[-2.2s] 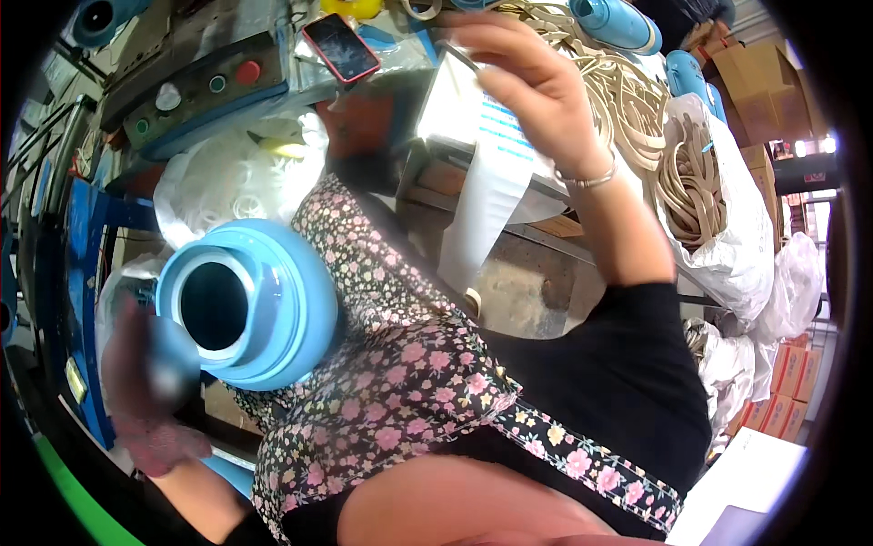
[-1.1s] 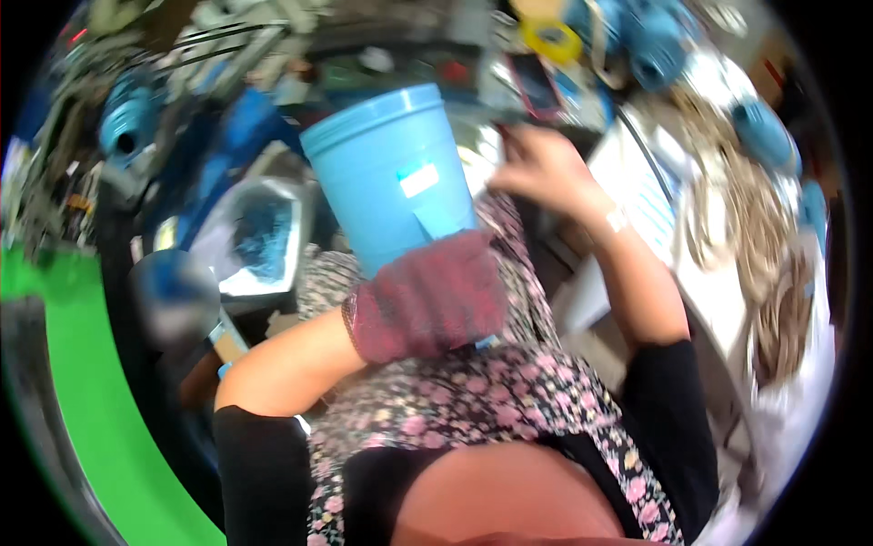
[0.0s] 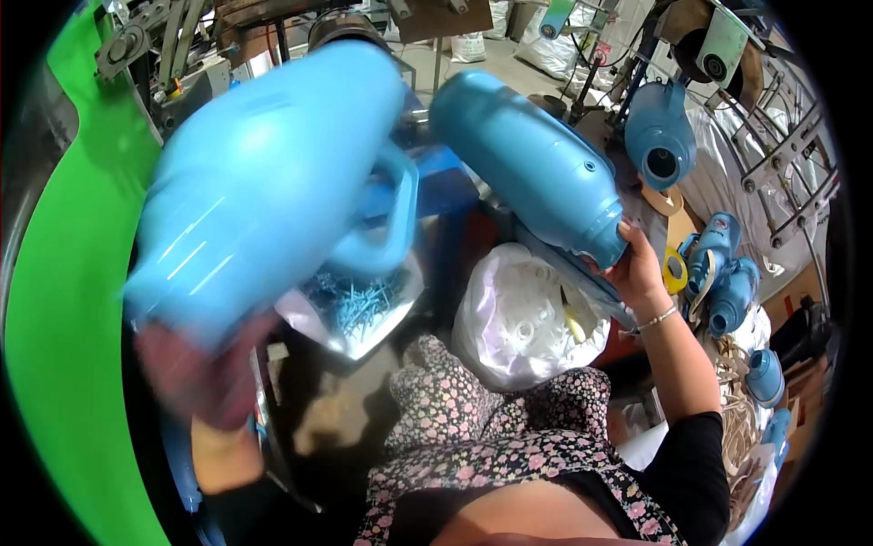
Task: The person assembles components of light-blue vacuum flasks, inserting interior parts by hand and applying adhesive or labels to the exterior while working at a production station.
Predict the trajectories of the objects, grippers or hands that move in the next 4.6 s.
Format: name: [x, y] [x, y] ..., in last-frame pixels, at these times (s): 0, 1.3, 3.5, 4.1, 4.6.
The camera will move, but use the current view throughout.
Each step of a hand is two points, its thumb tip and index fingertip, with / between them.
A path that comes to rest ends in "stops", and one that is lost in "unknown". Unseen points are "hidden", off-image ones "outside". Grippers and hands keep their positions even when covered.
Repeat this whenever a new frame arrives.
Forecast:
light-blue flask shell: [532, 164] [410, 87] stops
light-blue flask shell: [266, 191] [659, 331] [677, 162] stops
light-blue flask shell: [660, 132] [660, 132] [700, 435] [616, 403] [588, 409]
beige curved carry handle: hidden hidden [764, 373] [632, 281] [625, 286]
left hand: [251, 314]/[238, 274] [599, 184]/[600, 156] [599, 433]/[625, 409] [579, 328]/[569, 306] [586, 329]/[578, 329]
right hand: [620, 225]/[596, 216] [727, 416]/[738, 373] [739, 391]/[742, 400] [620, 343]/[610, 338] [616, 358]/[610, 354]

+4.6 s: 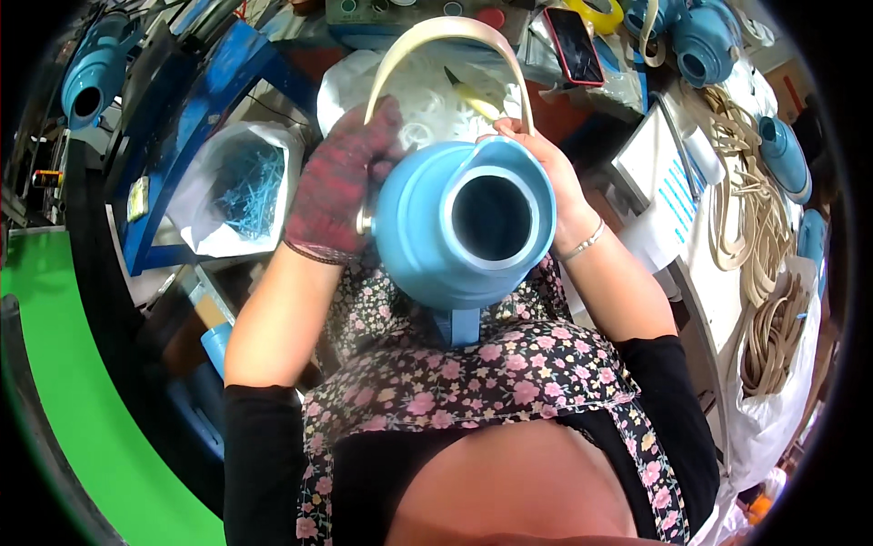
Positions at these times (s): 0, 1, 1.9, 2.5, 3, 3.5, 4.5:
light-blue flask shell: [464, 225] [706, 214] hidden hidden [804, 146] stops
light-blue flask shell: hidden hidden [293, 458] [293, 463] [219, 380] [434, 248] [432, 101]
beige curved carry handle: [450, 27] outside hidden hidden hidden hidden hidden
left hand: [390, 111]/[400, 115] [351, 103]/[369, 85] [324, 414]/[314, 416] [324, 418]/[309, 410] [200, 403]/[181, 377] [339, 340]/[324, 288] [313, 186]/[300, 113]
right hand: [507, 133]/[497, 131] [469, 236]/[532, 65] [621, 101]/[611, 84] [465, 195]/[456, 179] [404, 270]/[394, 243] [512, 190]/[524, 156] [588, 209]/[577, 193]

